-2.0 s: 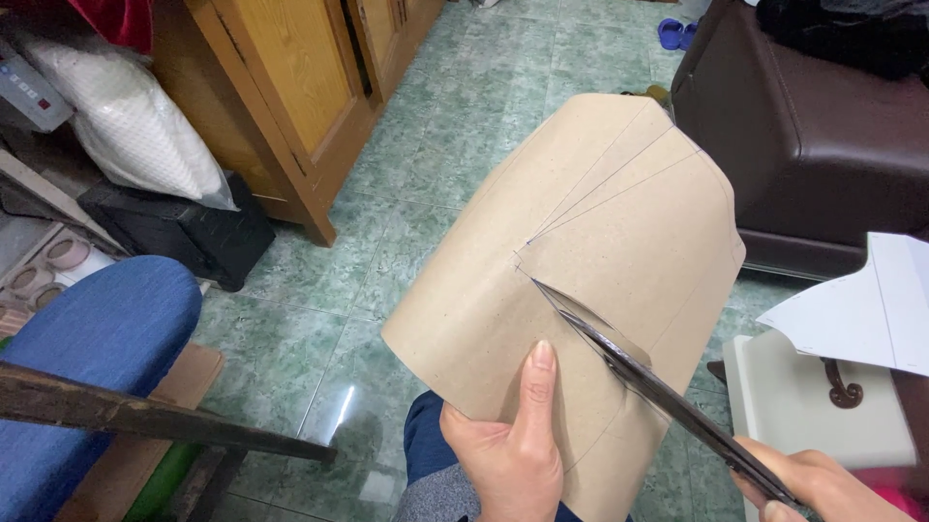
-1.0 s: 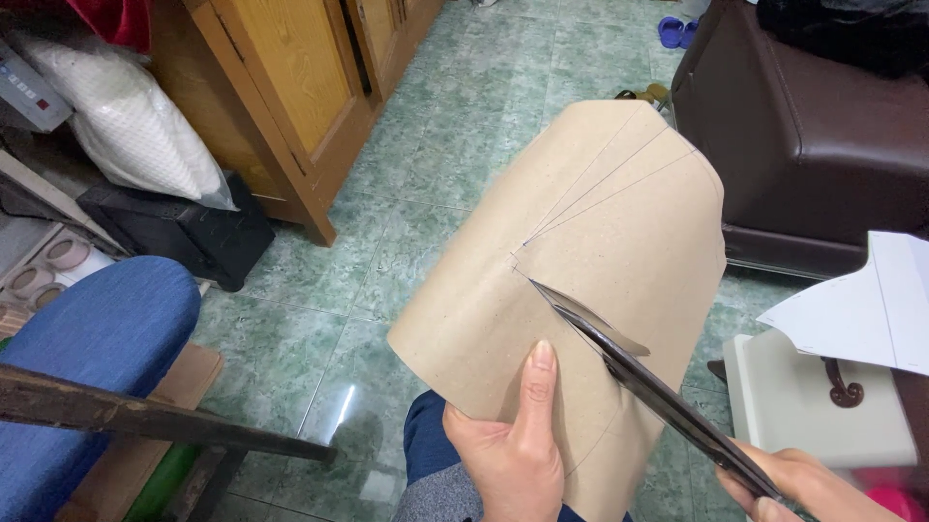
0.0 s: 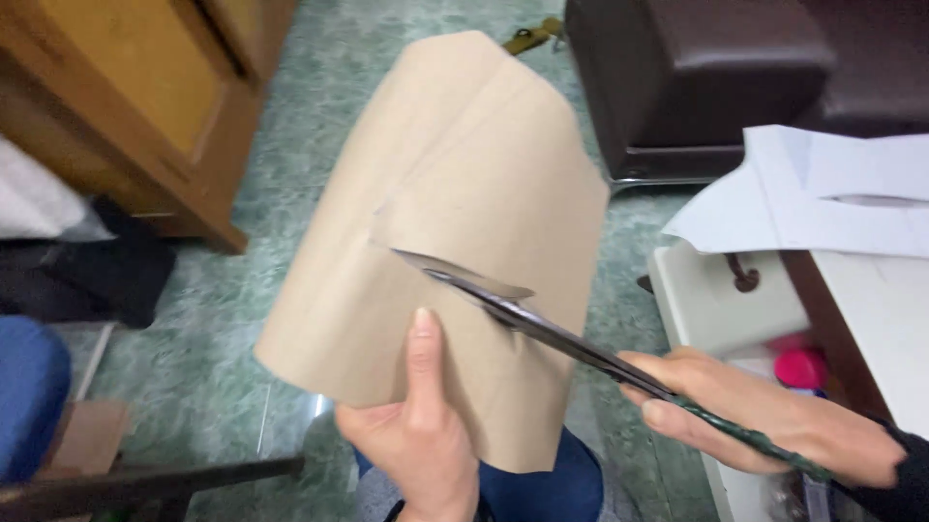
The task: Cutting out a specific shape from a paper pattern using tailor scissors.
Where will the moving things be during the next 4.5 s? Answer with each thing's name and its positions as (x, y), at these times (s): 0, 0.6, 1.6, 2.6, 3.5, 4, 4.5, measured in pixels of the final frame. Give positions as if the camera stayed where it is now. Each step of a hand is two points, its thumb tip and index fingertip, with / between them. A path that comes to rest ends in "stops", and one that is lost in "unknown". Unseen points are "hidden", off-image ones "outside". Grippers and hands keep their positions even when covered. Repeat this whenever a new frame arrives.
brown paper pattern: (443, 249) (448, 254) (445, 255) (466, 203) stops
tailor scissors with green-wrapped handles: (610, 364) (618, 375) (619, 374) (629, 338) (635, 339) (637, 342) (640, 346)
left hand: (421, 320)/(397, 306) (426, 324)/(381, 302) (426, 323)/(389, 304) (450, 264)/(428, 243) (456, 268)/(425, 242) stops
right hand: (651, 409)/(649, 417) (634, 416)/(645, 426) (623, 415)/(650, 425) (654, 377)/(651, 394) (667, 380)/(664, 395) (674, 389)/(661, 399) (664, 383)/(659, 399)

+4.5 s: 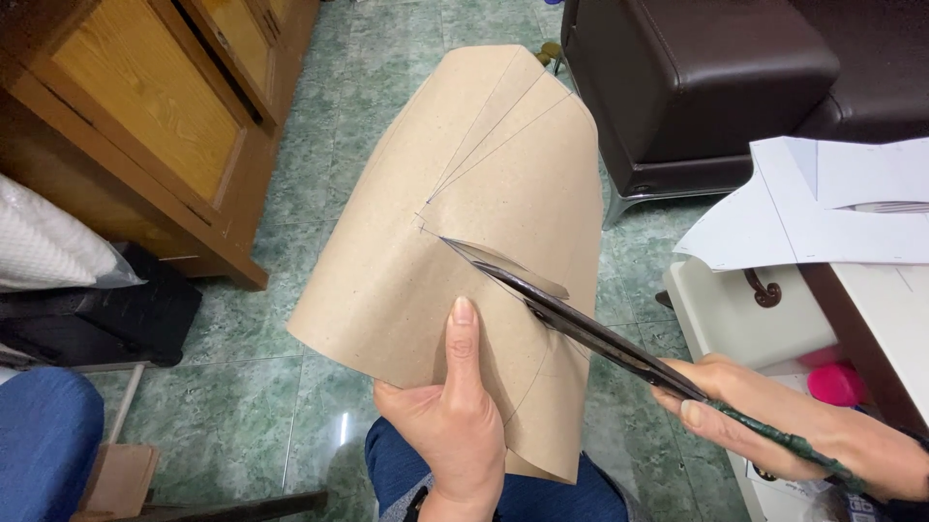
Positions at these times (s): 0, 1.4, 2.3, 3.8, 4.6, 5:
tailor scissors with green-wrapped handles: (650, 370) (644, 370) (639, 372) (631, 371) stops
left hand: (462, 308)/(428, 282) (467, 310)/(440, 284) (468, 311)/(444, 286) (476, 313)/(452, 287) stops
right hand: (675, 408)/(674, 423) (667, 412)/(666, 425) (667, 419)/(638, 423) (659, 417)/(610, 376) (654, 421)/(606, 371) (641, 404)/(647, 418)

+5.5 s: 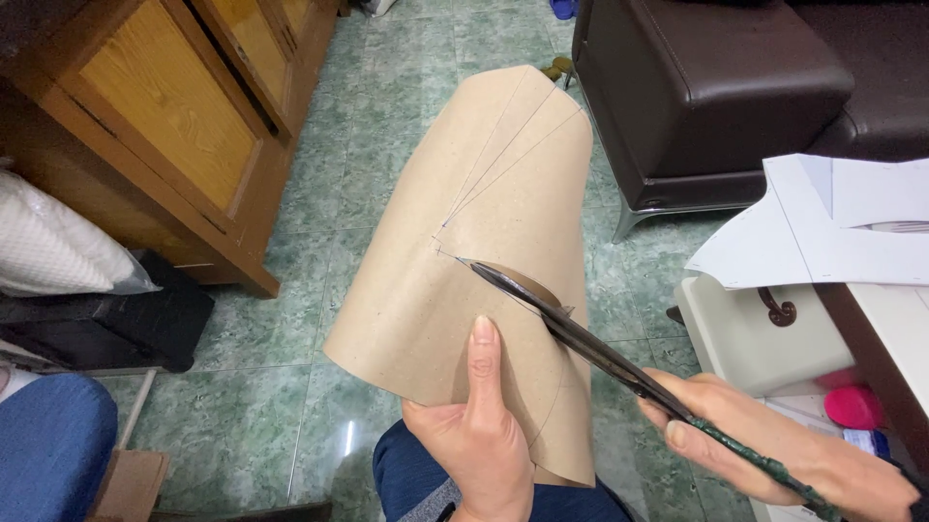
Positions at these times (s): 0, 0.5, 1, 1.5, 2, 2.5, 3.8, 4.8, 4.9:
brown paper pattern: (479, 258) (499, 256) (622, 222) (696, 301) (570, 498) outside (491, 487) (508, 454) (508, 451)
tailor scissors with green-wrapped handles: (653, 391) (737, 361) outside outside (779, 294) (827, 321) (769, 456) (807, 476) (815, 475)
left hand: (482, 328)/(456, 303) (492, 327)/(469, 290) (556, 256)/(547, 212) (717, 145)/(677, 129) (673, 444)/(627, 366) (430, 462)/(391, 402) (548, 393)/(552, 388) (567, 357)/(548, 367) (566, 355)/(558, 366)
right hand: (656, 430)/(668, 446) (708, 388)/(729, 406) (863, 320)/(888, 370) outside (729, 378)/(781, 358) (787, 395)/(829, 393) (774, 491)/(806, 497) (821, 502)/outside (832, 498)/outside

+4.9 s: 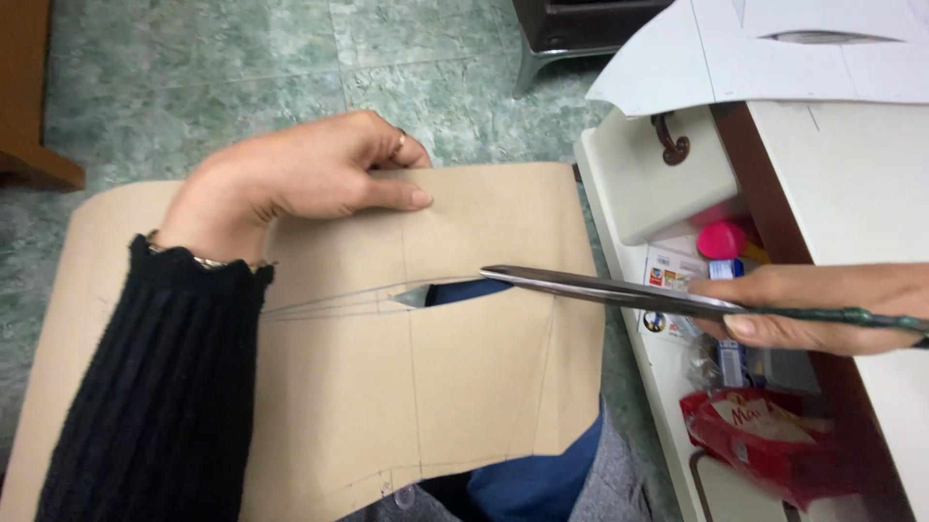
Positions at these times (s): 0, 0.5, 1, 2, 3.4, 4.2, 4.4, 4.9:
tailor scissors with green-wrapped handles: (697, 304) (717, 320) (704, 315) (677, 308) (724, 298) (704, 290) stops
left hand: (427, 201)/(418, 217) (432, 196)/(414, 216) (431, 202)/(410, 218) (427, 214)/(422, 222) (485, 205)/(454, 196) stops
right hand: (712, 325)/(709, 355) (726, 300)/(709, 329) (728, 333)/(687, 348) (701, 331)/(702, 351) (770, 334)/(717, 319) (738, 330)/(718, 330) stops

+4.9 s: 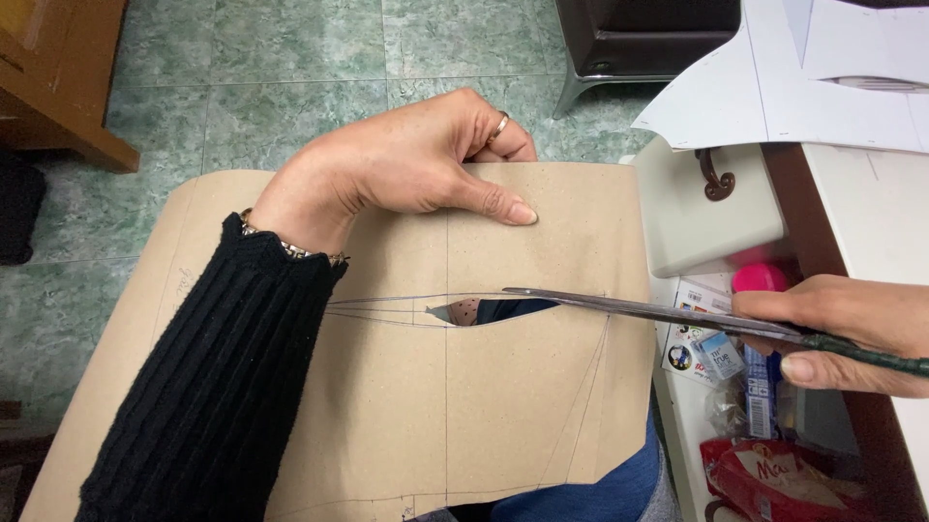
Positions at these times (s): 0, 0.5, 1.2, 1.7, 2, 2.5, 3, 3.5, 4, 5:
brown paper pattern: (389, 342) (392, 341) (407, 321) (408, 325) (408, 326) (407, 326) (405, 327) stops
left hand: (533, 222)/(507, 212) (535, 223)/(509, 214) (532, 218)/(524, 221) (538, 218)/(521, 218) (539, 219)/(518, 216) (538, 219)/(522, 219) (536, 219)/(528, 217) (535, 218)/(529, 216) (538, 218)/(519, 216) (542, 224)/(516, 216)
right hand: (781, 369)/(758, 365) (780, 368)/(767, 364) (764, 367)/(773, 373) (766, 368)/(739, 374) (774, 365)/(755, 373) (773, 371)/(762, 367) (773, 367)/(759, 361) (773, 367)/(745, 360) (766, 364)/(753, 360) (765, 362)/(763, 357)

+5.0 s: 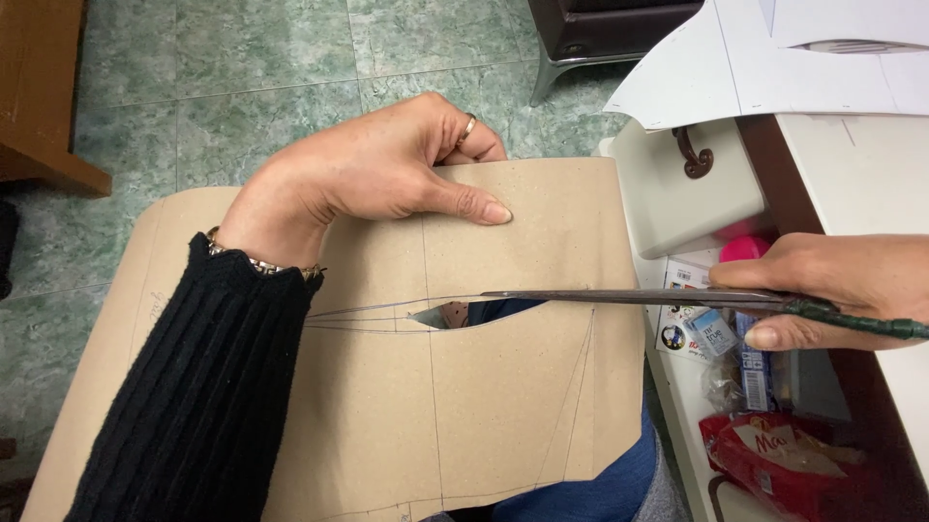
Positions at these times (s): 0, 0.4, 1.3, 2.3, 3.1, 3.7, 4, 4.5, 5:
right hand: (748, 341)/(748, 334) (752, 340)/(755, 333) (748, 340)/(751, 339) (750, 342)/(745, 336) (753, 344)/(760, 335) (753, 344)/(768, 333) (754, 342)/(763, 337) (747, 340)/(747, 338) (735, 338)/(753, 332)

